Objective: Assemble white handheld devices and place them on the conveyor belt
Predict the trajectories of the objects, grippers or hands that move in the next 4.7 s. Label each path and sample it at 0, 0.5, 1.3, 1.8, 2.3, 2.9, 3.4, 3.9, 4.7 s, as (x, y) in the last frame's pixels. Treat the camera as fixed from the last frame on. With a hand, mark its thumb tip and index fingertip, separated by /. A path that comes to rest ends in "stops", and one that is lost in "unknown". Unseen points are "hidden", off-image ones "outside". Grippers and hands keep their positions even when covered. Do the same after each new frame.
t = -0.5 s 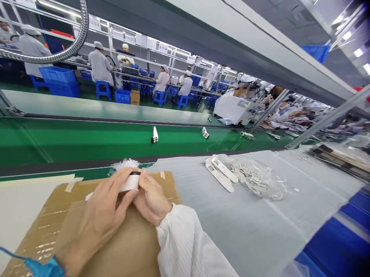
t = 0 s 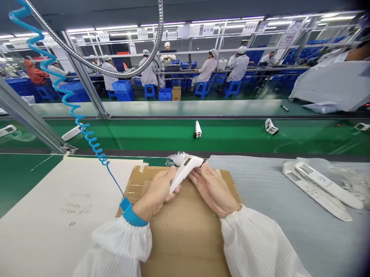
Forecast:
white handheld device: (184, 172) (149, 129) (98, 136) stops
white handheld device body: (198, 129) (198, 129) (155, 140) (177, 180) (153, 163) (160, 171) (172, 171) (185, 176) (208, 185)
white plastic front cover: (327, 184) (327, 184) (327, 184) (327, 184) (327, 184) (312, 177) (188, 175) (184, 173) (209, 189)
left hand: (179, 164)/(180, 180) (159, 129)/(158, 131) (159, 134)/(152, 127) (177, 185)/(181, 181) (158, 158)/(162, 160) (173, 165)/(171, 162) (189, 176)/(182, 163) unknown
right hand: (202, 160)/(191, 159) (202, 159)/(194, 158) (200, 161)/(194, 160) (182, 177)/(183, 178) (185, 158)/(185, 163) (307, 188)/(314, 192) (191, 163)/(191, 155) (196, 167)/(189, 162) (213, 159)/(208, 173)

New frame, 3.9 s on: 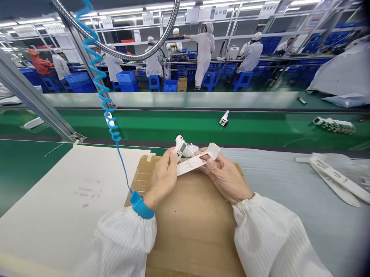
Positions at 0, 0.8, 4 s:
white handheld device body: (196, 165) (220, 174) (134, 119)
white plastic front cover: (197, 161) (222, 178) hidden
right hand: (207, 157)/(199, 152) (225, 149)/(219, 163) (197, 154)/(196, 159)

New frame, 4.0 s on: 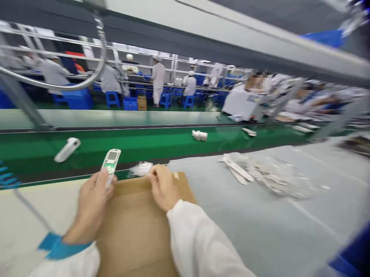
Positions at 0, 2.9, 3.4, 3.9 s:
white handheld device body: hidden (163, 181) (152, 181) (139, 181)
white plastic front cover: (239, 168) (149, 187) (142, 187) (135, 188)
right hand: (145, 173)/(144, 178) (173, 162)/(150, 171) unknown

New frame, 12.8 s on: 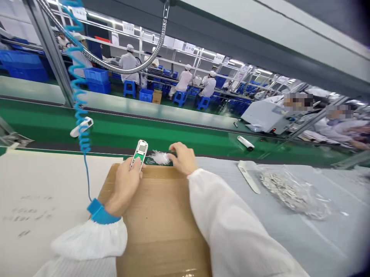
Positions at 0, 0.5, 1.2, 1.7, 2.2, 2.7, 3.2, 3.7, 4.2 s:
white handheld device body: (139, 156) (152, 161) (148, 162) (159, 160) (140, 159) (164, 163) (177, 173) (157, 170) (170, 172)
white plastic front cover: (249, 177) (216, 174) (159, 170) (166, 166) (162, 170) (165, 167) (177, 176) (156, 172) (170, 173)
left hand: (142, 159)/(145, 167) (162, 169)/(157, 170) (155, 163)/(153, 168) (158, 165)/(155, 160) (140, 154)/(145, 154) (162, 171)/(163, 164) (174, 183)/(171, 174) (171, 172)/(169, 161) (164, 171)/(162, 187)

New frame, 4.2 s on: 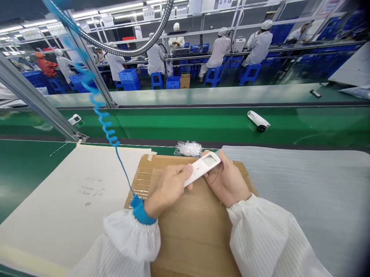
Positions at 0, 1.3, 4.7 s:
white handheld device body: (201, 168) (133, 118) hidden
white handheld device body: (258, 121) (258, 121) (208, 170)
left hand: (193, 165)/(192, 183) (180, 158)/(179, 152) (190, 176)/(195, 169)
right hand: (219, 147)/(208, 153) (226, 135)/(224, 129) outside

